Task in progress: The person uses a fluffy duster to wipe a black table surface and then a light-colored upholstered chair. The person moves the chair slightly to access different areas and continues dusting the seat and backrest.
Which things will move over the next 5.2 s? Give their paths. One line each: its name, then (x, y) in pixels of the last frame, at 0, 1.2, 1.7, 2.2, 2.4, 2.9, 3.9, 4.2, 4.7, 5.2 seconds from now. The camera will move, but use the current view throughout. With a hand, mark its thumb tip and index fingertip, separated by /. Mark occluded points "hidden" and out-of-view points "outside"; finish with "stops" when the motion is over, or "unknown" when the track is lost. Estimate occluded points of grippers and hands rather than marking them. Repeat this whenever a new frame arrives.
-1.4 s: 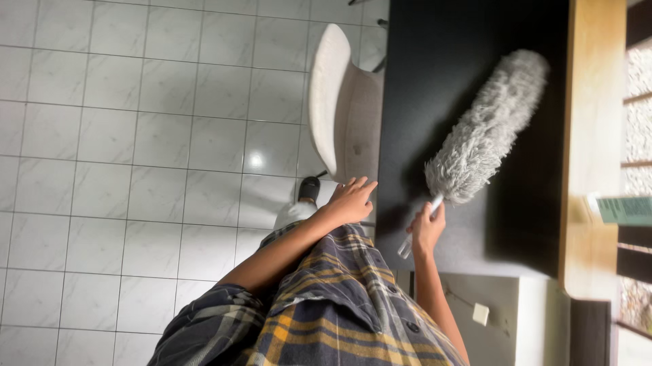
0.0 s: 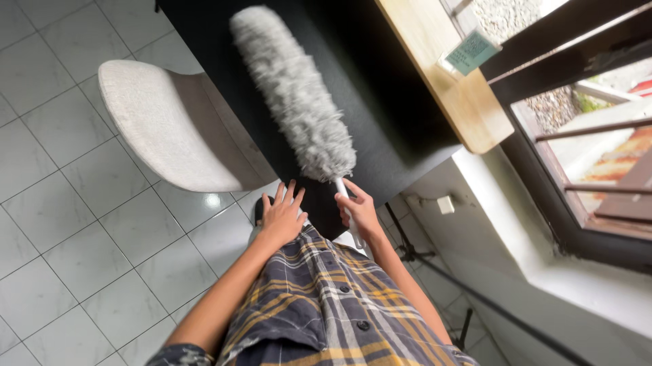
fluffy gray duster with white handle: (302, 114) (313, 102) (274, 125) (252, 99) (280, 46) (291, 95) (388, 144) (305, 143) (362, 110) (392, 137)
left hand: (303, 215)/(301, 188) (321, 194)/(311, 173) (300, 207)/(290, 182) (297, 222)/(292, 198) (291, 220)/(290, 196) (311, 205)/(325, 184) (312, 205)/(314, 183) (289, 203)/(293, 187) (289, 196)/(292, 179) (265, 174)/(278, 147)
right hand: (336, 195)/(338, 178) (380, 174)/(375, 152) (354, 179)/(348, 154) (321, 161)/(318, 141) (314, 133)/(316, 115) (347, 183)/(351, 167) (373, 226)/(375, 215) (355, 231)/(359, 215) (354, 205)/(358, 190) (347, 205)/(349, 197)

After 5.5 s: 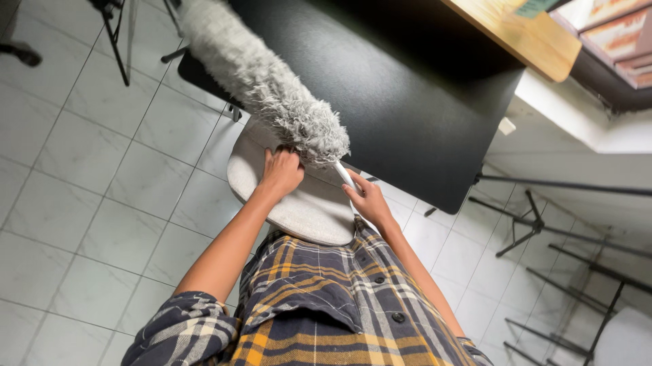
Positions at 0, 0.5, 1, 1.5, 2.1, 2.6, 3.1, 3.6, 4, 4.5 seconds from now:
fluffy gray duster with white handle: (275, 94) (376, 92) (453, 126) (428, 129) (404, 126) (382, 128) (368, 123) (363, 110) (312, 104) (304, 110)
left hand: (294, 171)/(292, 170) (289, 148)/(299, 116) (287, 148)/(297, 116) (323, 172)/(321, 143) (349, 183)/(355, 162) (350, 179)/(352, 164) (343, 183)/(346, 163) (346, 188)/(352, 165) (343, 178)/(344, 169) (274, 151)/(282, 124)
right hand: (345, 187)/(347, 170) (366, 189)/(374, 173) (401, 197)/(415, 185) (429, 208)/(439, 194) (437, 206)/(441, 191) (419, 203)/(416, 196) (410, 203)/(406, 196) (403, 178)/(403, 170) (375, 172)/(375, 163) (375, 179)/(376, 169)

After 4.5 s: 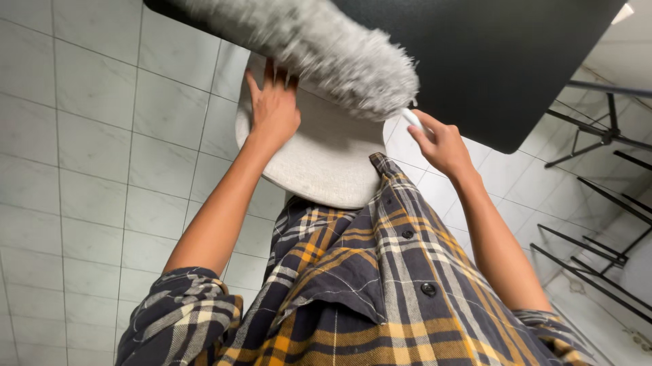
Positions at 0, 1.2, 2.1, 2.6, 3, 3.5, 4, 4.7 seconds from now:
fluffy gray duster with white handle: (316, 49) (301, 30) outside outside outside outside outside outside
left hand: (289, 108)/(292, 71) (293, 95)/(291, 50) (381, 78)/(392, 27) (379, 33)/outside (355, 40)/outside (353, 13)/outside (350, 14)/outside (312, 12)/outside
right hand: (415, 130)/(416, 115) (391, 127)/(394, 109) (474, 129)/(487, 108) (498, 83)/(533, 43) (462, 21)/outside (449, 78)/(474, 54) (444, 28)/(468, 6) (412, 2)/outside

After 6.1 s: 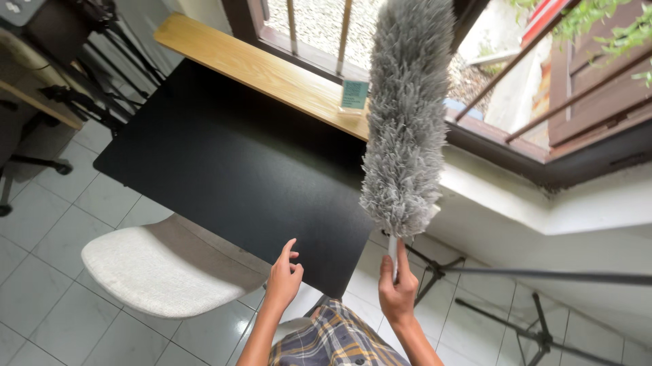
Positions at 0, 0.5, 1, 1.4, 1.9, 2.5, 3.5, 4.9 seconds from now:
fluffy gray duster with white handle: (405, 127) (324, 113) (244, 96) (158, 77) (225, 172) (209, 202) (221, 205) (204, 237)
light gray upholstered chair: (178, 264) (178, 264) (178, 264) (178, 264) (178, 264) (178, 264) (178, 264) (117, 242)
left hand: (298, 265)/(292, 238) (270, 263)/(261, 237) (204, 255)/(185, 236) (143, 230)/(130, 211) (173, 214)/(176, 198) (198, 230)/(190, 207) (172, 267)/(145, 252) (162, 262)/(166, 273)
right hand: (385, 259)/(401, 235) (323, 201)/(332, 179) (238, 167)/(242, 150) (174, 149)/(177, 132) (263, 251)/(265, 229) (282, 258)/(280, 239) (282, 251)/(280, 233) (238, 292)/(243, 285)

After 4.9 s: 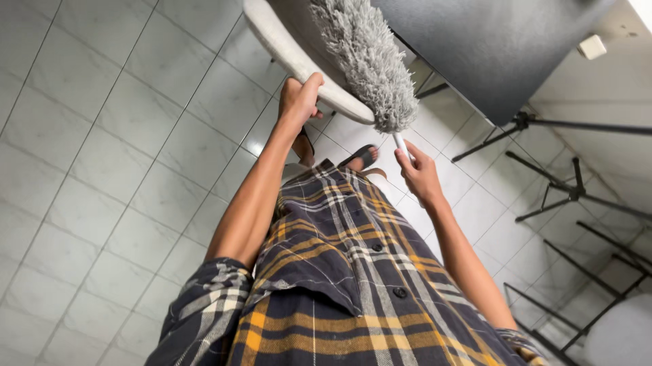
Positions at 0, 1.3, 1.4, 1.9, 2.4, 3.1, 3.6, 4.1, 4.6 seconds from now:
fluffy gray duster with white handle: (369, 59) (334, 66) (352, 84) (370, 74) (388, 96) (425, 59) (423, 51) (338, 44) (372, 78)
light gray upholstered chair: (311, 46) (408, 24) (414, 24) outside outside outside outside outside (467, 3)
left hand: (320, 81)/(319, 96) (284, 56)/(266, 62) (283, 54)/(250, 30) (300, 82)/(301, 76) (293, 71)/(298, 57) (301, 65)/(303, 54) (298, 66)/(302, 57) (301, 67)/(291, 10) (305, 70)/(315, 36)
right hand: (399, 152)/(397, 142) (365, 168)/(365, 157) (377, 155)/(378, 150) (393, 149)/(396, 149) (420, 161)/(423, 162) (395, 123)/(388, 129) (403, 122)/(395, 135) (361, 149)/(359, 166) (401, 152)/(406, 161)

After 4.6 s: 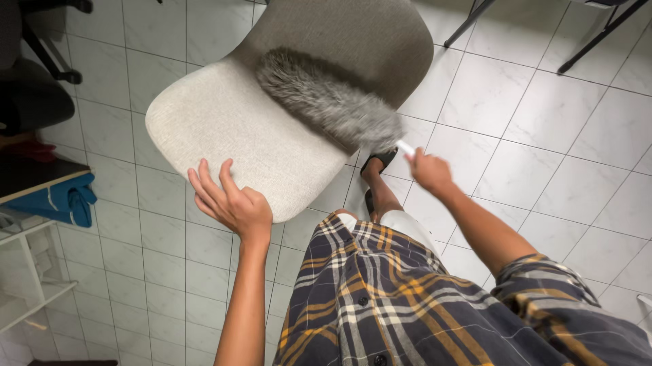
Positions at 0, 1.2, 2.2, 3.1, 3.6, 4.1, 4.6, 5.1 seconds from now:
fluffy gray duster with white handle: (334, 105) (370, 47) (292, 134) (333, 136) (361, 124) (349, 90) (259, 81) (249, 97)
light gray upholstered chair: (290, 100) (285, 97) (257, 118) (293, 104) (300, 101) (301, 99) (280, 83) (262, 78)
left hand: (239, 192)/(229, 161) (253, 192)/(251, 179) (261, 193)/(243, 155) (316, 196)/(311, 180) (315, 199)/(311, 186) (298, 200)/(292, 194) (231, 188)/(232, 180) (233, 169)/(214, 155)
right hand: (406, 157)/(419, 158) (393, 106)/(402, 118) (353, 209)/(361, 224) (400, 178)/(409, 181) (430, 164)/(438, 172) (401, 160)/(402, 174) (311, 150)/(319, 166) (312, 159)/(314, 169)

